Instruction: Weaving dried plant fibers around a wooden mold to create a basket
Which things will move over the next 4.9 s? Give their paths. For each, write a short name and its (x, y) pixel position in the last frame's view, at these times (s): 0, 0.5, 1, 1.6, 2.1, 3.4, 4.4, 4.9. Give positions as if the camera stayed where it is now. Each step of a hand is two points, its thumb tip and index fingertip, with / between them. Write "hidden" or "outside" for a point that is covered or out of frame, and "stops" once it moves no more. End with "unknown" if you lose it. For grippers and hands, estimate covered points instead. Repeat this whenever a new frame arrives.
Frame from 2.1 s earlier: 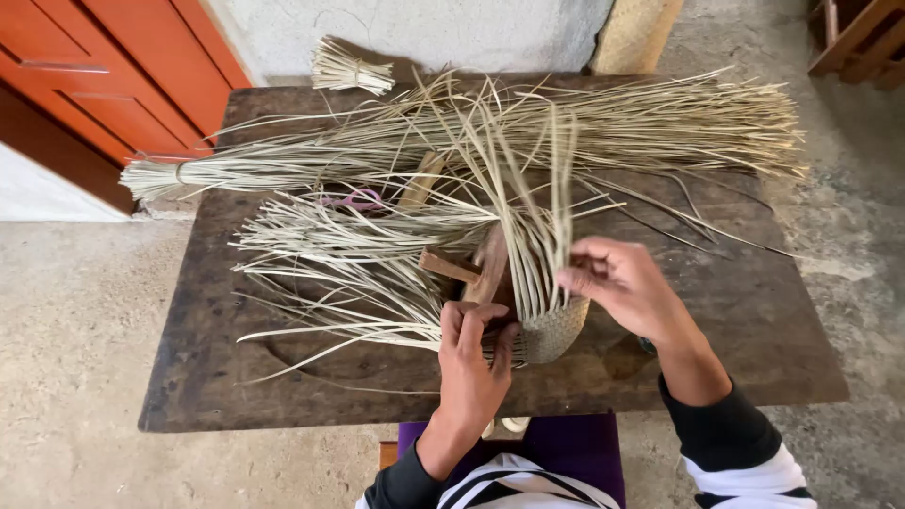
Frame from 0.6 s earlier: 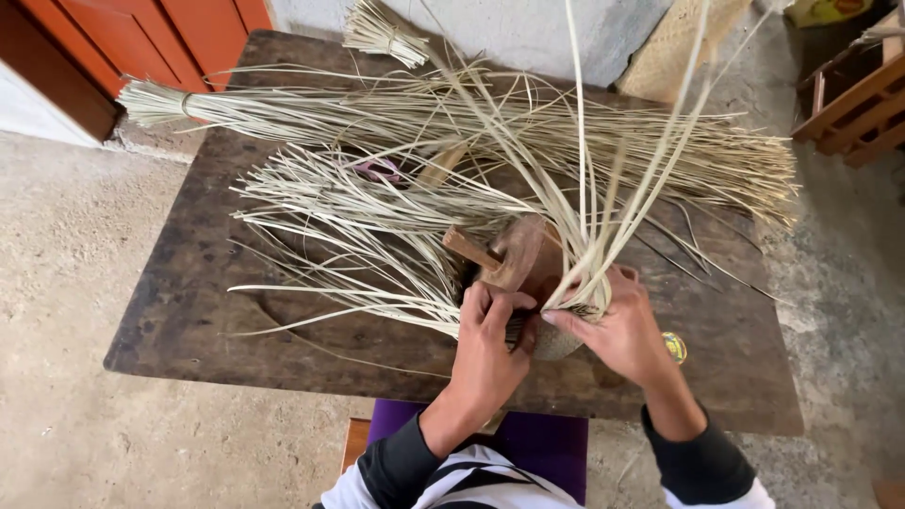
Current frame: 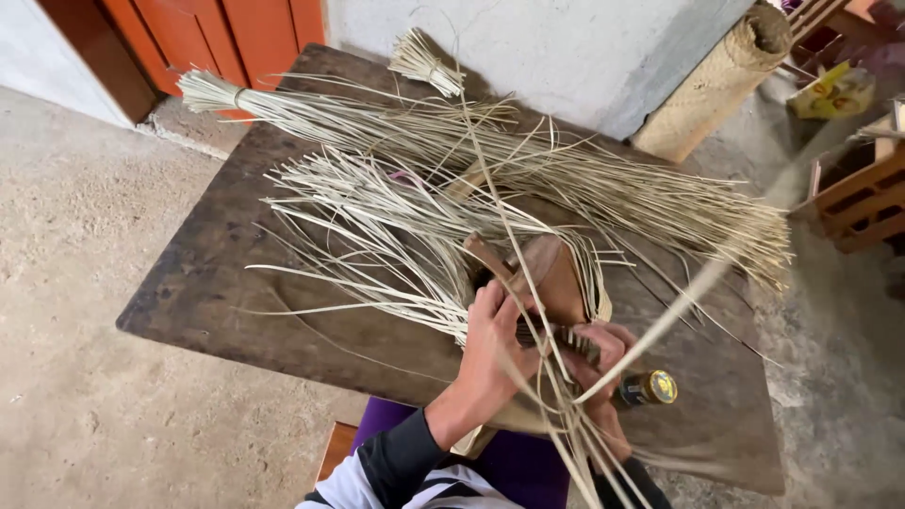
partly woven basket on wooden mold: (552, 301) (553, 293) (555, 292) (560, 296) (569, 294) (582, 282) stops
left hand: (549, 333)/(535, 313) (540, 327)/(541, 313) (554, 319)/(540, 304) (550, 315)/(542, 307) (559, 314)/(550, 310) (552, 319)/(558, 307) (560, 317)/(558, 294) (553, 326)/(572, 298)
right hand: (559, 344)/(581, 330) (582, 325)/(559, 298) (567, 343)/(581, 330) (760, 486)/(722, 453) (717, 441)/(718, 401) (578, 332)/(593, 335) (577, 332)/(596, 323) (575, 312)/(580, 313)

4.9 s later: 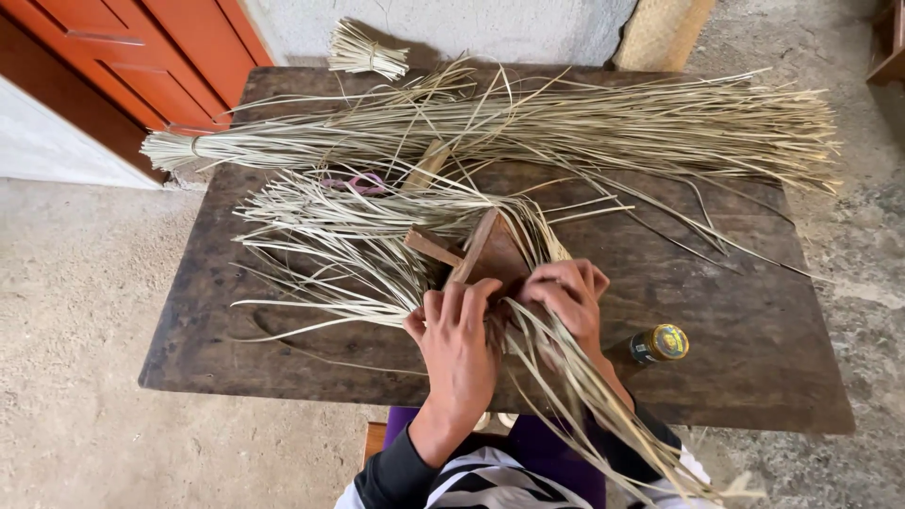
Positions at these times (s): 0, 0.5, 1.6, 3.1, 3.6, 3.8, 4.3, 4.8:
partly woven basket on wooden mold: (512, 271) (518, 269) (530, 270) (531, 276) (522, 293) (511, 299) (509, 285) (521, 278)
left hand: (495, 319)/(497, 290) (488, 342)/(497, 279) (486, 337)/(498, 265) (534, 318)/(553, 297) (552, 286)/(543, 285) (538, 256)/(533, 254) (460, 105)/(455, 98) (444, 309)/(448, 300)
right hand: (516, 299)/(524, 298) (528, 317)/(539, 334) (542, 331)/(539, 324) (545, 366)/(551, 330) (510, 338)/(590, 302) (535, 350)/(564, 338) (586, 459)/(602, 462) (636, 375)/(664, 353)

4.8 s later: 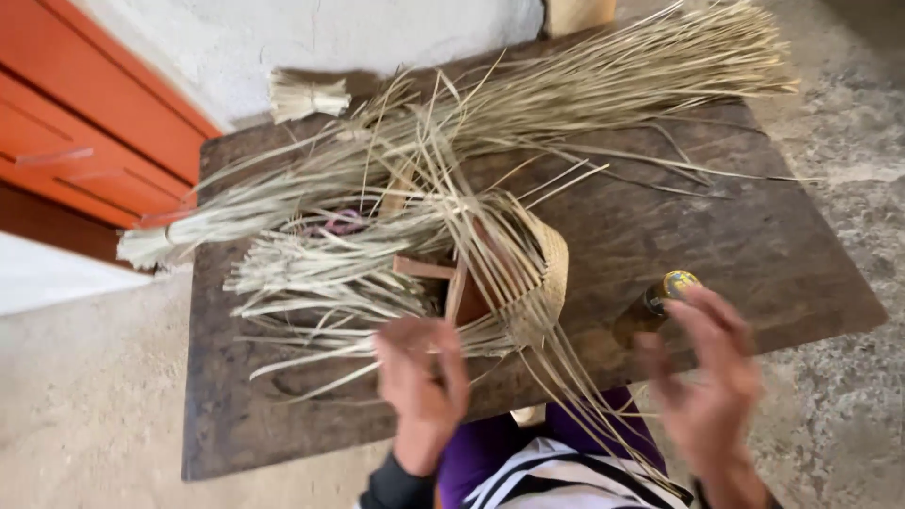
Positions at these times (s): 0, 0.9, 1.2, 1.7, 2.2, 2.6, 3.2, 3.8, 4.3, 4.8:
partly woven basket on wooden mold: (509, 277) (503, 273) (533, 274) (535, 275) (530, 265) (530, 271) (544, 270) (550, 278) (549, 278) (562, 285)
left hand: (443, 331)/(445, 320) (467, 319)/(460, 269) (492, 334)/(479, 282) (497, 337)/(479, 291) (496, 341)/(481, 294) (495, 340)/(479, 294) (605, 354)/(596, 302) (599, 366)/(592, 312) (588, 363)/(584, 320) (591, 361)/(586, 315)
right hand: (652, 335)/(673, 305) (574, 264)/(556, 235) (588, 278)/(580, 244) (547, 334)/(580, 265) (534, 329)/(563, 274) (537, 349)/(564, 275) (589, 270)/(578, 270) (581, 278)/(574, 278) (572, 278)/(573, 287) (579, 286)/(592, 285)

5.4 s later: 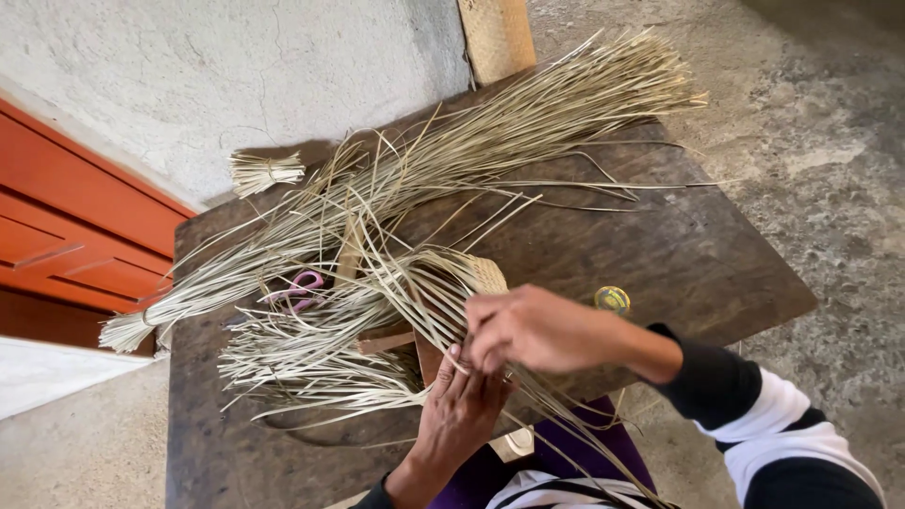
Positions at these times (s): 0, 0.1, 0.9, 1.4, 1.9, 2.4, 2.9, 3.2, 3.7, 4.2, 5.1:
partly woven basket on wooden mold: (464, 320) (466, 319) (462, 328) (457, 318) (456, 316) (455, 312) (451, 311) (451, 308) (450, 311) (433, 316) (437, 324)
left hand: (509, 384)/(508, 351) (491, 383)/(504, 351) (469, 408)/(452, 383) (456, 360)/(437, 362) (458, 356)/(444, 368) (450, 364)/(441, 370) (445, 382)/(449, 378) (453, 360)/(442, 372) (448, 364)/(400, 344) (441, 369)/(400, 346) (436, 367)/(400, 346)
right hand: (495, 350)/(485, 371) (473, 390)/(462, 411) (497, 320)/(494, 313) (482, 314)/(490, 310) (480, 315)/(489, 312) (480, 314)/(490, 308) (481, 310)/(490, 308) (481, 310)/(490, 308) (481, 309)/(490, 308) (486, 320)/(493, 313) (454, 358)/(462, 342)

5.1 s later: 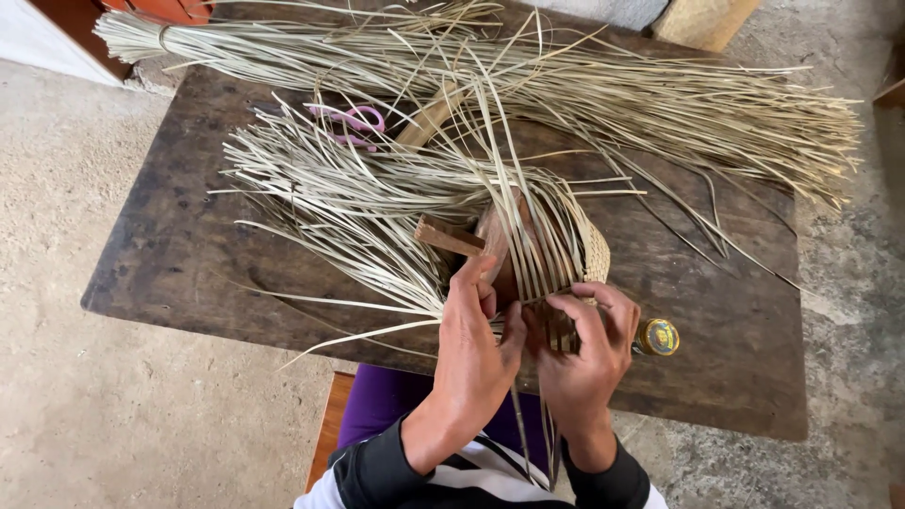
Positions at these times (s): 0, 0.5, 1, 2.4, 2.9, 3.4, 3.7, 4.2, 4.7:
partly woven basket on wooden mold: (542, 266) (542, 261) (536, 263) (518, 279) (510, 280) (506, 282) (520, 277) (536, 271) (556, 262)
left hand: (511, 307)/(493, 263) (510, 307)/(485, 248) (512, 319)/(504, 249) (499, 321)/(487, 246) (497, 321)/(489, 251) (497, 318)/(491, 250) (510, 311)/(492, 249) (514, 315)/(500, 251) (527, 305)/(507, 247)
right hand: (533, 308)/(557, 301) (565, 347)/(605, 306) (604, 312)/(552, 293) (528, 293)/(527, 290) (511, 287)/(520, 220) (563, 110)/(578, 101) (622, 227)/(672, 120) (563, 303)/(588, 238) (593, 307)/(597, 239)

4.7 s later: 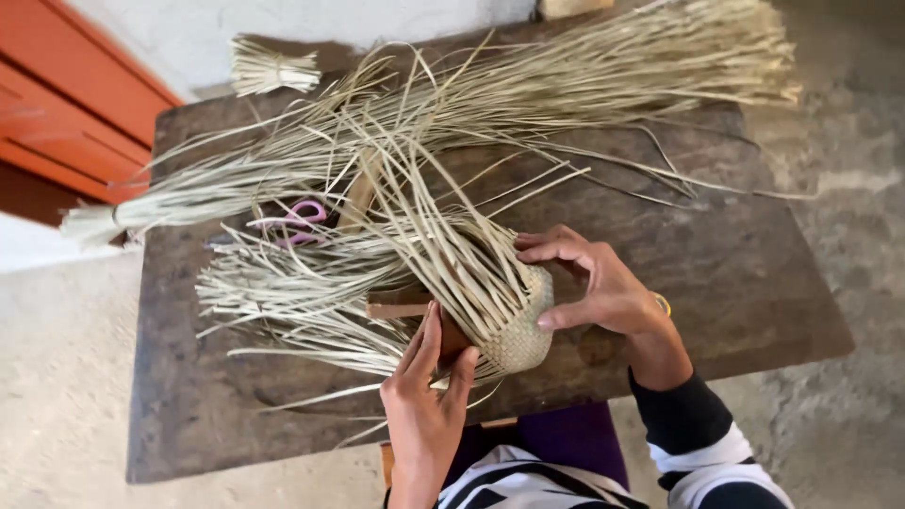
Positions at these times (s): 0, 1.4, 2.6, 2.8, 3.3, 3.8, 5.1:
right hand: (539, 327)/(520, 260) (524, 325)/(536, 275) (518, 332)/(538, 278) (512, 335)/(538, 280) (505, 343)/(537, 279) (498, 352)/(537, 277) (491, 351)/(533, 290)

